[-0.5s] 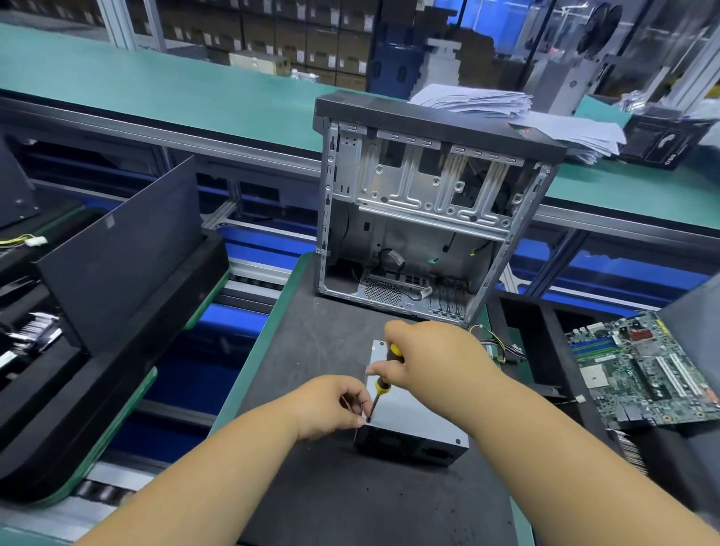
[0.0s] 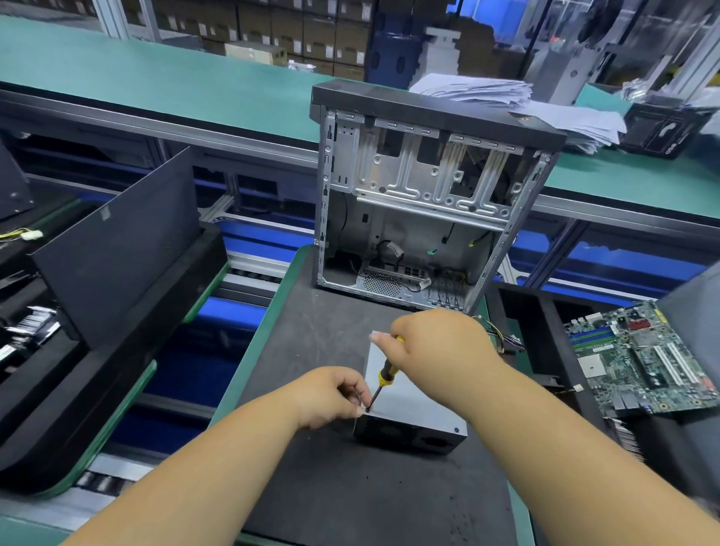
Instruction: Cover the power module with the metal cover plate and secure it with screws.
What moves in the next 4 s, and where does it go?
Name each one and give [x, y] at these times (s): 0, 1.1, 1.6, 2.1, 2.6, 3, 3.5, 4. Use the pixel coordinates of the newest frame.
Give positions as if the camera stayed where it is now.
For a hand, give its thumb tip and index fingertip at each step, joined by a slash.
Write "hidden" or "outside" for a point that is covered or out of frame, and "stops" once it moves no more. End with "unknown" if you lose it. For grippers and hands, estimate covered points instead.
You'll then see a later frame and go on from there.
right hand: [376, 329]/[406, 358] [375, 344]/[393, 341] [369, 349]/[394, 339] [371, 349]/[380, 346] [365, 353]/[397, 347] [371, 347]/[397, 348] [376, 344]/[413, 349] [369, 338]/[409, 350]

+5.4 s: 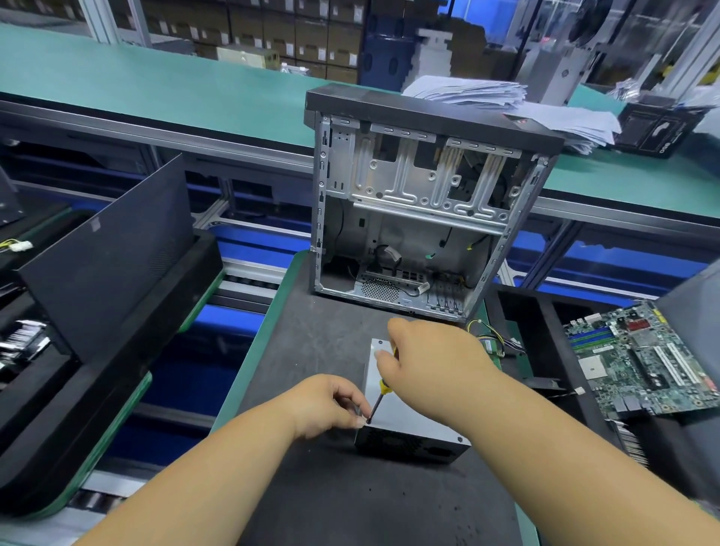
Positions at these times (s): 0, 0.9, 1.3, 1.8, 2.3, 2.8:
yellow and black screwdriver: [385, 386] [386, 384] [387, 386] [379, 387] [421, 363] [524, 375]
left hand: [365, 425]/[372, 416] [366, 424]/[372, 416] [366, 424]/[372, 415] [364, 425]/[371, 417] [369, 421]/[374, 418] [395, 378]/[404, 373]
right hand: [378, 344]/[402, 354] [378, 353]/[400, 351] [374, 355]/[403, 353] [365, 358]/[388, 350] [427, 343]/[443, 352] [521, 392]/[521, 381]

